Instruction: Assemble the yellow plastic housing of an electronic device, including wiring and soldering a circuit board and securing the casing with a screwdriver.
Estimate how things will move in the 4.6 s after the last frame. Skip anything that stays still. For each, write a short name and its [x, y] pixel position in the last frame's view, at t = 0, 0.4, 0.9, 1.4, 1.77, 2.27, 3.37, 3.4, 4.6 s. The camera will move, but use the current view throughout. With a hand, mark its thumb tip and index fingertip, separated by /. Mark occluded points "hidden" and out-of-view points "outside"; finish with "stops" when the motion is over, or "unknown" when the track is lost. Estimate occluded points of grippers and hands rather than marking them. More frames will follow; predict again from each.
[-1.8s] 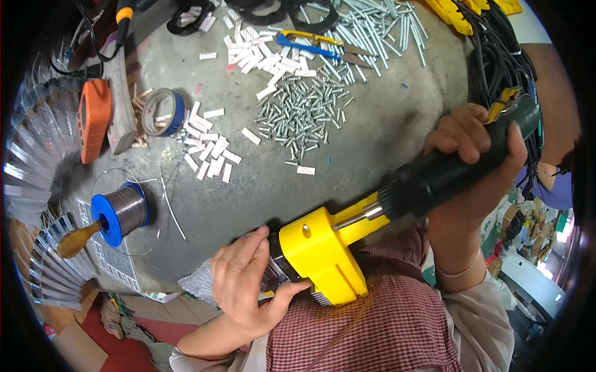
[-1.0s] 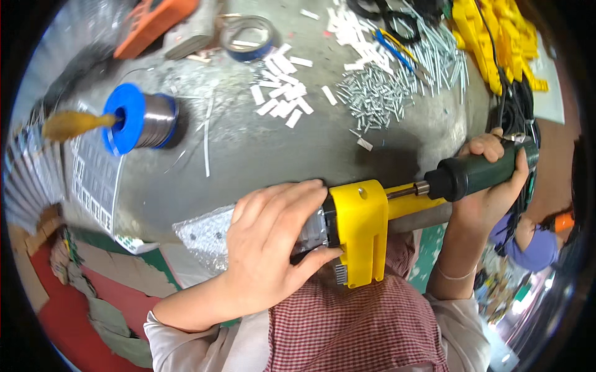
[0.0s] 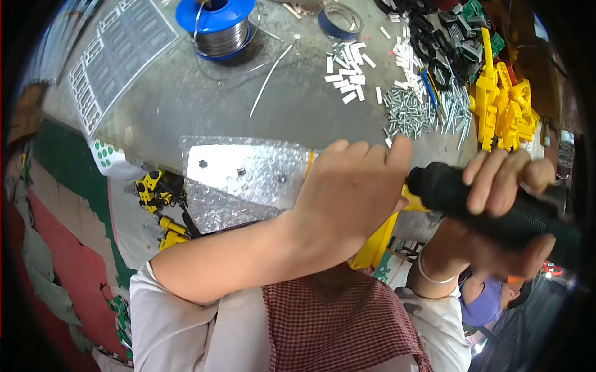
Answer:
assembled yellow device with bubble-wrapped metal plate: [384, 223] [355, 219] [350, 197] [346, 180] [324, 198] [343, 195] [343, 199] [343, 199] [321, 187]
dark green electric screwdriver: [489, 209] [505, 191] [536, 242] [505, 204] [500, 211] stops
orange pneumatic screwdriver: [517, 278] [517, 278] [517, 278] [517, 278] [527, 268] [543, 239] [462, 193] [462, 192] [524, 291]
left hand: [391, 205]/[400, 146] [283, 205]/[315, 156] [372, 222]/[382, 198] [273, 202]/[306, 130] [295, 220]/[309, 145] [318, 207]/[330, 150] [319, 219]/[320, 161] [319, 219]/[320, 161] [282, 202]/[308, 139]
right hand: [545, 269]/[529, 178] [565, 193]/[540, 111] [561, 228]/[552, 199] [490, 215]/[506, 210] [519, 262]/[525, 275] [546, 206]/[547, 185] [480, 191]/[466, 173] [480, 190]/[466, 173] [542, 287]/[541, 289]

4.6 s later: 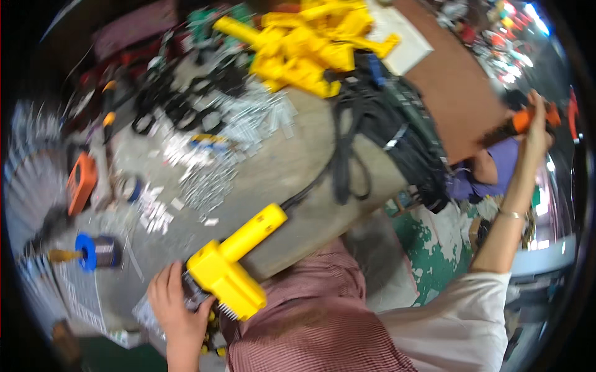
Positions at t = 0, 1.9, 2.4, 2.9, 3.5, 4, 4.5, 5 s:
assembled yellow device with bubble-wrapped metal plate: [220, 275] [219, 266] [219, 269] [221, 294] [220, 274] [207, 272] outside outside
orange pneumatic screwdriver: [521, 123] hidden hidden [488, 117] stops
green-handled pliers: hidden [485, 93] [524, 229] [437, 94] [432, 105] [433, 122] hidden hidden
bundled black power cord: [346, 153] [346, 153] [346, 153] [346, 153] [346, 153] [326, 151] [148, 232] outside
left hand: [211, 301]/[175, 264] [205, 289]/[175, 259] [205, 290]/[172, 261] [193, 295]/[173, 273] [202, 301]/[176, 271] [264, 228]/[262, 189] outside [239, 361]/[236, 358]
right hand: [534, 95]/[534, 95] [497, 79]/[493, 68] [437, 210]/[447, 171] [418, 107]/[425, 82] [435, 105]/[440, 103] [340, 124]/[316, 112] [235, 206]/[169, 173] [241, 356]/[219, 355]

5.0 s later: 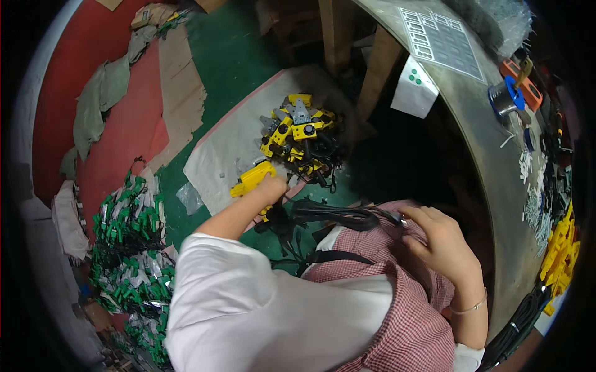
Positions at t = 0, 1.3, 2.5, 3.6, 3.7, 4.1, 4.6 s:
assembled yellow device with bubble-wrapped metal plate: [253, 179] [293, 197] stops
bubble-wrapped metal heating plate with white wires: hidden outside [513, 230] [523, 228] [514, 216] [507, 210] [525, 215]
black plastic ring: hidden hidden [515, 244] [507, 254] [505, 259] [502, 248] [519, 244]
left hand: [278, 197]/[282, 194] outside [496, 257]/[525, 232] [500, 271]/[529, 250] [491, 269]/[523, 252] [482, 263]/[514, 245] [501, 264]/[530, 237]
right hand: [408, 242]/[404, 214] [539, 273]/[559, 227] [521, 258]/[523, 255] [512, 260]/[516, 247] [520, 269]/[523, 259] [546, 281]/[550, 282] unknown

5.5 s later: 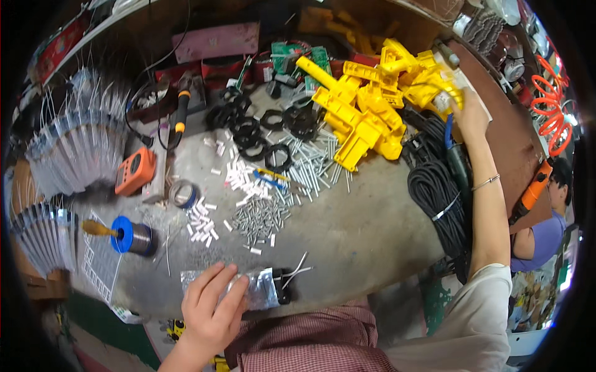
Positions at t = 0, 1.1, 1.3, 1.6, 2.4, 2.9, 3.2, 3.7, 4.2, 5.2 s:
dark green electric screwdriver: [460, 172] [460, 172] [460, 172] [460, 172] [460, 172] [460, 172] [460, 172] [460, 172] [460, 172] [412, 232]
bubble-wrapped metal heating plate with white wires: [237, 290] [227, 307] [227, 307] [227, 307] [227, 307] [227, 307] [227, 307] [232, 291] stops
black plastic ring: [282, 286] [274, 296] [274, 296] [274, 296] hidden hidden hidden [280, 286] hidden hidden
yellow plastic housing half: [433, 86] [184, 308] [178, 302] [181, 274] [242, 310] [237, 281] [264, 300] [319, 263] [303, 267] [305, 268]
long silver screw: hidden hidden hidden hidden [274, 327] [233, 335] [262, 313] hidden hidden hidden
left hand: [237, 298]/[243, 279] [208, 325]/[187, 285] [195, 320]/[187, 284] [193, 303]/[192, 265] [255, 315]/[228, 274] [254, 303]/[223, 272] [260, 297]/[239, 273] [286, 317]/[273, 259] [290, 312]/[292, 259] [293, 303]/[312, 254]
right hand: [450, 100]/[462, 91] [325, 181]/[335, 176] [329, 178]/[335, 172] [342, 182]/[347, 178] [285, 315]/[280, 292] [249, 326]/[260, 332] [269, 318]/[265, 306] [357, 273]/[344, 253] [334, 287]/[326, 269] [453, 200]/[429, 190]

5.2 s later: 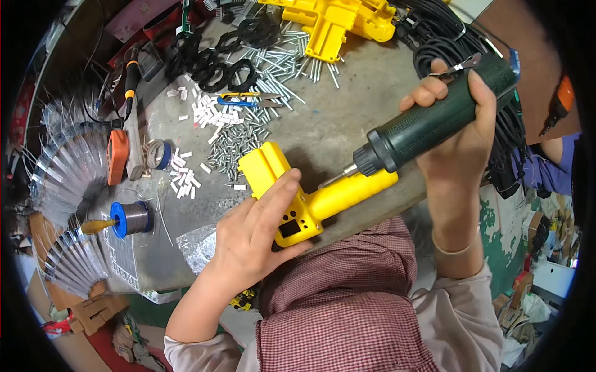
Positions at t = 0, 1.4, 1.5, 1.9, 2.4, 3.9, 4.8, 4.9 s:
dark green electric screwdriver: [428, 126] [423, 136] [424, 134] [420, 126] [445, 158] [473, 93] stops
black plastic ring: hidden [258, 238] [258, 236] [259, 236] hidden [254, 249] [224, 226] [219, 227]
yellow plastic housing half: [298, 197] [282, 207] [282, 206] [284, 202] [282, 205] [291, 216] [283, 214] [302, 212]
left hand: [300, 243]/[293, 178] [285, 262]/[256, 222] [284, 262]/[256, 222] [291, 265]/[258, 218] [300, 233]/[254, 198] [272, 268]/[247, 219] [256, 244]/[241, 214] [239, 219]/[230, 197]
right hand: [476, 75]/[438, 64] [453, 94]/[424, 91] [454, 86]/[424, 83] [449, 76]/[415, 74] [489, 120]/[453, 104] [479, 126]/[486, 93] [340, 145]/[349, 153] [333, 157]/[344, 158]

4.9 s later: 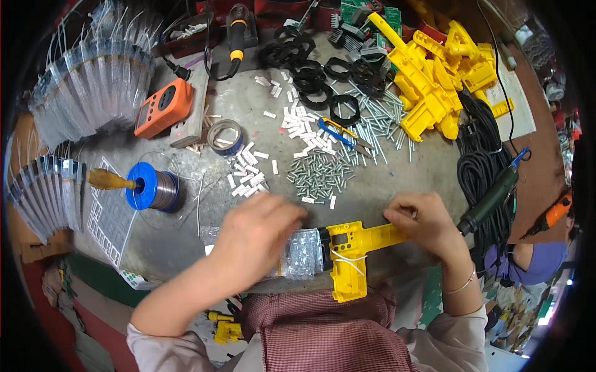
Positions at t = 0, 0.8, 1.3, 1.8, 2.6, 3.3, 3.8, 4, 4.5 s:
bubble-wrapped metal heating plate with white wires: [279, 254] [279, 254] [258, 252] [248, 254] stops
green circuit board with wires: hidden hidden [351, 26] [400, 228] [419, 211] [424, 214] [423, 199] [386, 185] hidden
white insulating sleeve: hidden hidden hidden hidden hidden hidden outside [259, 158] [313, 181]
left hand: [296, 238]/[297, 214] [287, 162]/[283, 134] [297, 280]/[297, 229] [338, 245]/[370, 226] [154, 20]/[158, 15] [189, 22]/[189, 23] outside [251, 167]/[253, 156] [304, 159]/[309, 144]
right hand: [389, 211]/[395, 215] [316, 56]/[314, 45] [361, 20]/[360, 20] [411, 247]/[415, 225] [437, 229]/[439, 213] [425, 208]/[430, 195] [406, 199]/[413, 182] [377, 191]/[385, 182] [420, 199]/[407, 193]

